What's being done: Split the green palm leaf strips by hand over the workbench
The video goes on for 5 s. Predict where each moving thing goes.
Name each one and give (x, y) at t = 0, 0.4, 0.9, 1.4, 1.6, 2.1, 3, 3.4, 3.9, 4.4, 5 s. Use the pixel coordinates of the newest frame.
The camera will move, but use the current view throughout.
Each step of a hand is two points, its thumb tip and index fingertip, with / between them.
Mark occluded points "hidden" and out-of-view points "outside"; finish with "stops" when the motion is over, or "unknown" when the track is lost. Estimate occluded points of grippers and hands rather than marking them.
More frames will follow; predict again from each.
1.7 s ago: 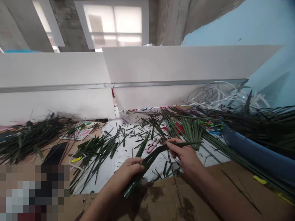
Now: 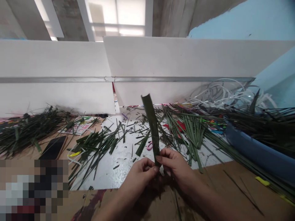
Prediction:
long green palm leaf: (154, 132) (164, 131) (160, 132) (163, 133) (162, 132) (163, 132) (165, 133) (166, 132) (166, 133) (180, 143) (173, 135)
left hand: (163, 166)/(156, 171) (158, 166)/(154, 169) (157, 164)/(152, 168) unknown
right hand: (156, 156)/(160, 160) (158, 154)/(159, 158) (156, 163)/(157, 164) (156, 164)/(160, 165) (157, 162)/(160, 163) (155, 164)/(158, 165) (157, 164)/(157, 164) (155, 164)/(158, 165) (157, 162)/(156, 153) (166, 152)/(165, 149) (159, 154)/(157, 152)

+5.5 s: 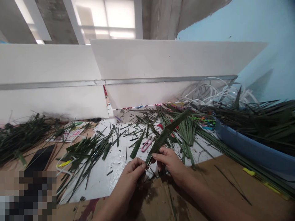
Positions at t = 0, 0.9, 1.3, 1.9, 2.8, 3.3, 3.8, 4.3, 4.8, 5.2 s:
long green palm leaf: (163, 137) (163, 138) (163, 139) (172, 141) (155, 133) (157, 136) (161, 136) (167, 131) (164, 135) (165, 134)
left hand: (148, 164)/(146, 170) (151, 169)/(146, 177) (153, 172)/(148, 181) (156, 175)/(148, 182) (150, 163)/(149, 172) (152, 165)/(151, 172) (136, 123)/(135, 130) (162, 151)/(159, 160) (156, 153)/(153, 159) (157, 152)/(153, 159)
right hand: (152, 155)/(153, 159) (155, 156)/(155, 156) (161, 147)/(163, 149) (183, 129)/(186, 133) (151, 154)/(152, 158) (150, 156)/(148, 157) (162, 139)/(159, 141) (159, 143)/(159, 145) (158, 150)/(159, 151) (159, 152)/(157, 151)

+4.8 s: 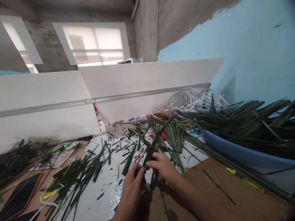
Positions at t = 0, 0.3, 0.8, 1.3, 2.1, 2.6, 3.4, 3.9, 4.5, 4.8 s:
long green palm leaf: (152, 147) (153, 146) (151, 143) (164, 136) (145, 128) (128, 154) (149, 144) (149, 147) (159, 153) (164, 152)
thin curved leaf strip: hidden hidden hidden (122, 122) (118, 136) stops
left hand: (146, 167)/(144, 174) (147, 166)/(144, 173) (147, 166)/(143, 171) (114, 134)/(110, 135) (130, 154)/(133, 152) (133, 158)/(136, 160) (147, 168)/(148, 173) (144, 163)/(143, 173) (154, 176)/(155, 184) (156, 174)/(153, 183)
right hand: (147, 163)/(148, 164) (148, 165)/(147, 165) (146, 160)/(145, 161) (170, 144)/(168, 140) (159, 144)/(162, 145) (141, 174)/(143, 176) (146, 159)/(151, 163) (144, 165)/(144, 162) (160, 145)/(160, 148) (167, 139)/(168, 139)

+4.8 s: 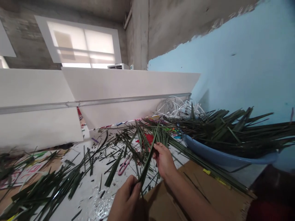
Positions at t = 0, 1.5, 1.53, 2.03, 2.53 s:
long green palm leaf: (149, 159) (133, 162) (133, 162) (135, 163) (134, 165)
left hand: (141, 183)/(138, 193) (129, 171)/(129, 182) (128, 171)/(128, 182) (131, 174)/(130, 182) (131, 170)/(130, 181)
right hand: (153, 145)/(154, 145) (133, 164)/(135, 169) (133, 165)/(135, 169) (132, 168)/(133, 168) (132, 163)/(133, 167)

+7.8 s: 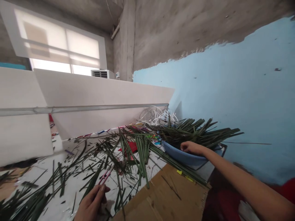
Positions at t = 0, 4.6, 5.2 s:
right hand: (187, 155)/(183, 154) (195, 150)/(190, 148) (194, 152)/(190, 152)

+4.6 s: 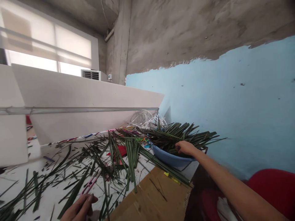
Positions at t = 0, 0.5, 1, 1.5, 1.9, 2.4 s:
narrow pointed palm leaf: hidden hidden (175, 139) (190, 150) (197, 136) (152, 137)
right hand: (181, 153)/(177, 151) (180, 155)/(177, 155) (182, 146)/(179, 144) (181, 155)/(177, 156) (184, 142)/(180, 143) (133, 136)/(135, 135)

